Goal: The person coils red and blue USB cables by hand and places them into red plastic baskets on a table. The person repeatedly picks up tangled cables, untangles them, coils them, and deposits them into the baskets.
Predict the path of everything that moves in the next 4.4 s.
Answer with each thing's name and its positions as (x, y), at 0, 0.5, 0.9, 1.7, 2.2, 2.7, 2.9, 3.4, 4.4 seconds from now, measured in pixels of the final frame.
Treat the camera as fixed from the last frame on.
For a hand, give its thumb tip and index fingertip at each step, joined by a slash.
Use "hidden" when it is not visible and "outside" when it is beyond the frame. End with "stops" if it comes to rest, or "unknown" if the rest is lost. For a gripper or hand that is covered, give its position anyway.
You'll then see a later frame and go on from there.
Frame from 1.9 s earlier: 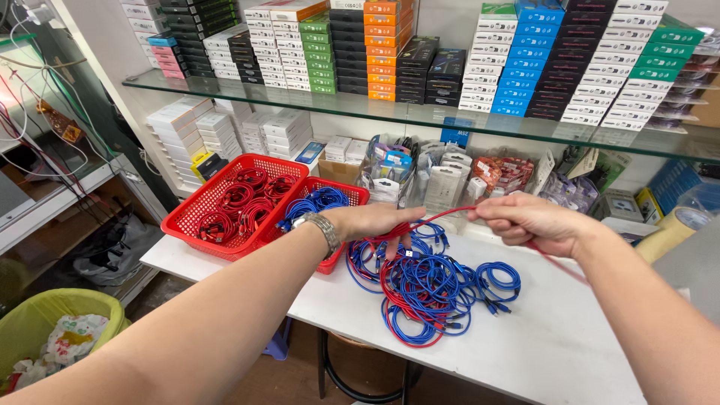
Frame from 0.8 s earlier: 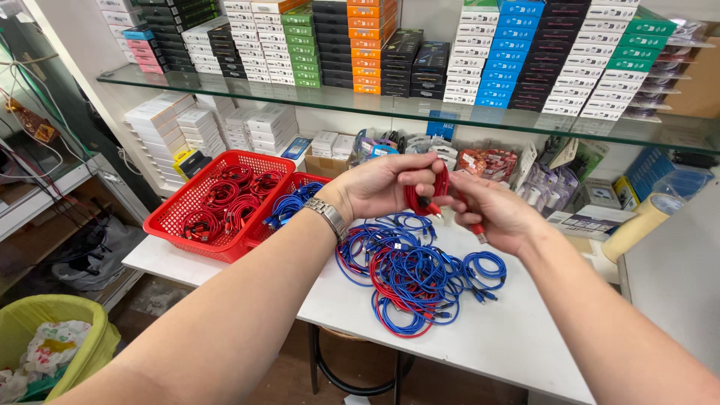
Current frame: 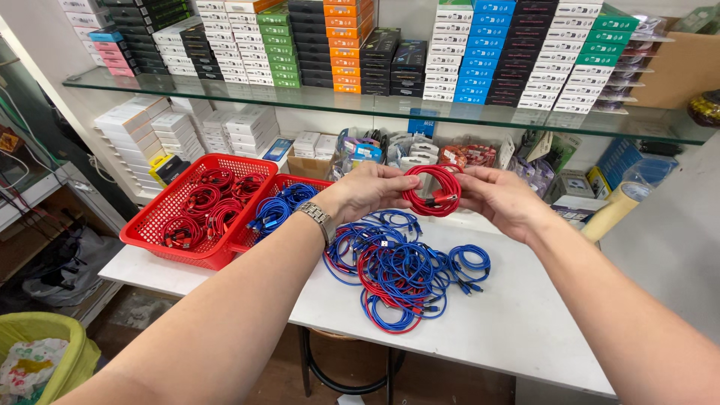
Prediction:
red USB cable: (432, 190) (426, 203) (423, 205) (330, 199) (203, 212) (187, 234) (191, 229) (185, 232) (185, 232)
left hand: (414, 179)/(420, 185) (418, 195)/(417, 201) (416, 196)/(412, 201) (314, 201)/(313, 199) (187, 212)/(188, 210) (172, 236)/(166, 238) (177, 230)/(173, 230) (261, 186)/(258, 181) (396, 231)/(392, 227)
right hand: (461, 178)/(450, 176) (434, 198)/(420, 198) (443, 198)/(433, 193) (347, 193)/(339, 191) (223, 212)/(226, 202) (197, 226)/(205, 230) (194, 222)/(202, 227) (270, 179)/(269, 182) (409, 227)/(410, 238)

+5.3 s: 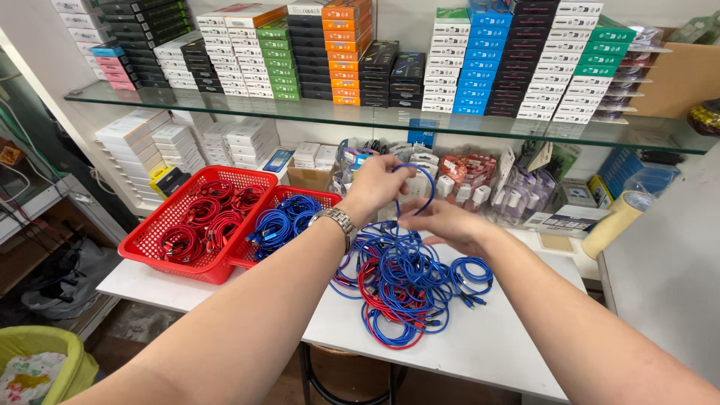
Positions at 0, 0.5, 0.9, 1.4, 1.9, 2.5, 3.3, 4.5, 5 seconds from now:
blue USB cable: (413, 197) (404, 196) (404, 192) (410, 211) (444, 193) (457, 224) (403, 172) (419, 188) (427, 176)
left hand: (411, 168)/(413, 175) (390, 185)/(388, 207) (343, 185)/(348, 192) (397, 188)/(401, 196) (409, 231)/(412, 234) (447, 188)/(460, 207) (380, 161)/(387, 173) (388, 189)/(383, 210) (381, 171)/(387, 188)
right hand: (405, 225)/(402, 217) (395, 200)/(394, 208) (430, 188)/(432, 206) (424, 214)/(418, 203) (469, 135)/(459, 130) (462, 171)/(452, 172) (429, 187)/(412, 195) (429, 191)/(421, 205) (466, 181)/(464, 192)

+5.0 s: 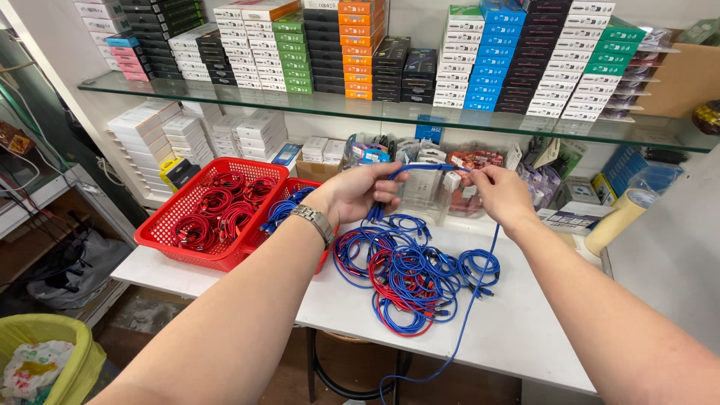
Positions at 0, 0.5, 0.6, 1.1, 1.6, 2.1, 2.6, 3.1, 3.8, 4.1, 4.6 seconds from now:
blue USB cable: (439, 168) (429, 173) (431, 168) (366, 171) (425, 172) (389, 192) (424, 178) (419, 219) (403, 206) (419, 214) (399, 201)
left hand: (396, 162)/(401, 178) (385, 175)/(394, 191) (376, 174)/(383, 189) (354, 123)/(366, 117) (396, 186)/(416, 213) (396, 173)/(408, 173) (416, 146)/(434, 149) (408, 210)/(407, 225) (409, 188)/(405, 200) (415, 192)/(412, 212) (410, 195)/(404, 204)
right hand: (476, 174)/(474, 185) (454, 181)/(444, 189) (481, 163)/(468, 170) (375, 241)/(364, 254) (460, 159)/(453, 168) (402, 233)/(385, 245) (459, 188)/(447, 192) (447, 209)/(433, 220) (423, 238)/(408, 247) (479, 202)/(466, 208) (416, 235)/(400, 245)

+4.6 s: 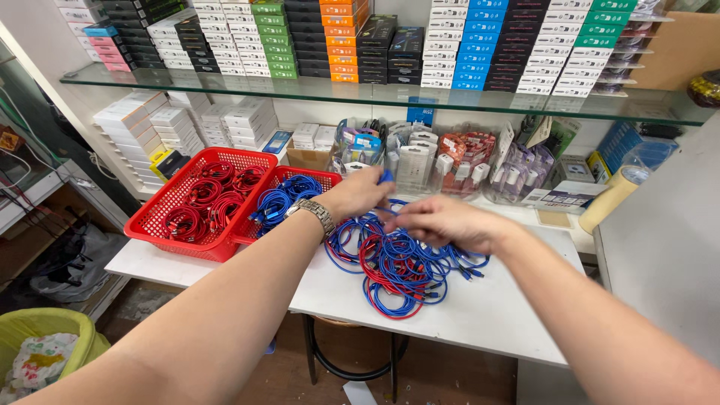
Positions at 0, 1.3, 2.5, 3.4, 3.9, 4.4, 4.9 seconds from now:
blue USB cable: (386, 186) (409, 189) (384, 199) (299, 188) (307, 191) (302, 188) (302, 188)
left hand: (397, 180)/(392, 189) (403, 187)/(397, 189) (377, 197)/(369, 196) (275, 181)/(277, 177) (288, 193)/(290, 184) (327, 173)/(330, 169) (397, 201)/(396, 201)
right hand: (402, 220)/(388, 231) (450, 183)/(437, 183) (399, 192)/(388, 180) (312, 184)/(312, 179) (315, 190)/(324, 184) (333, 179)/(339, 173) (409, 211)/(406, 211)

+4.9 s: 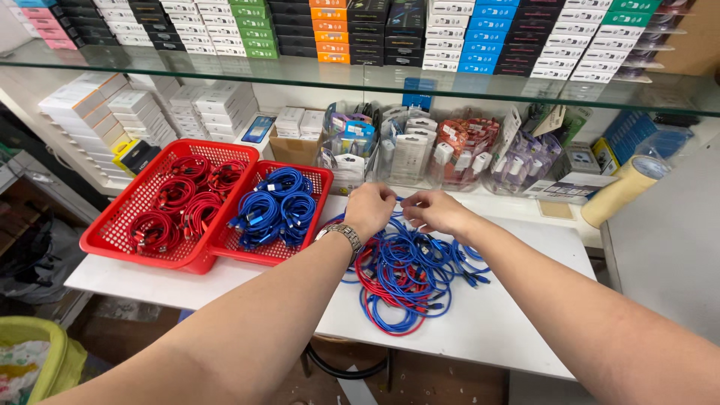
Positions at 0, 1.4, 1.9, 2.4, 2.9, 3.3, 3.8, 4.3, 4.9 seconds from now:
blue USB cable: (399, 223) (436, 175) (448, 194) (371, 171) (396, 225) (412, 198) (415, 233) (373, 230) (322, 229)
left hand: (392, 198)/(390, 198) (425, 140)/(434, 153) (422, 163)/(428, 160) (306, 110)/(323, 104) (378, 168)/(386, 189) (269, 131)/(297, 140) (422, 191)/(436, 209) (374, 200)/(387, 217) (290, 194)/(300, 200)
right hand: (406, 210)/(401, 209) (461, 175)/(449, 173) (434, 152)/(430, 155) (430, 219)/(419, 222) (387, 203)/(381, 209) (476, 225)/(485, 234) (464, 211)/(460, 184) (401, 204)/(391, 184) (336, 202)/(335, 190)

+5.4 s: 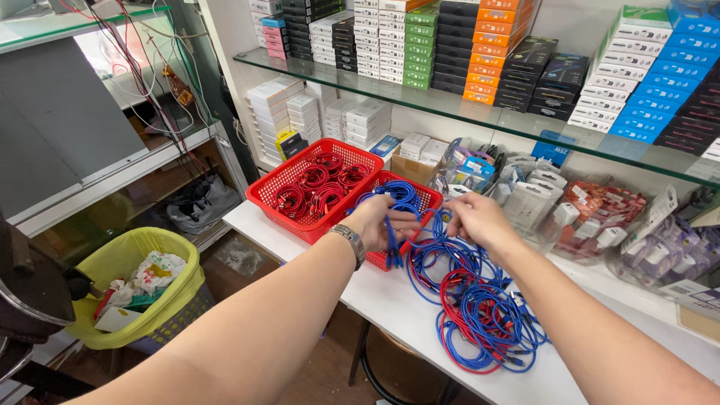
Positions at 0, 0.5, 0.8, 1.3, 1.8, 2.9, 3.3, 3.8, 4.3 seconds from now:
blue USB cable: (419, 228) (406, 198) (418, 194) (396, 160) (382, 166) (413, 185) (374, 222) (346, 220) (326, 245)
left hand: (385, 199)/(405, 215) (406, 174)/(403, 190) (418, 173)/(415, 184) (383, 134)/(390, 140) (357, 150)/(363, 154) (391, 167)/(392, 173) (355, 189)/(362, 212) (345, 197)/(349, 198) (320, 213)/(329, 217)
right hand: (452, 206)/(446, 210) (414, 183)/(410, 188) (450, 174)/(447, 182) (408, 206)/(397, 215) (437, 190)/(436, 204) (438, 191)/(433, 194) (397, 194)/(393, 203) (368, 226)/(367, 238) (335, 224)/(334, 232)

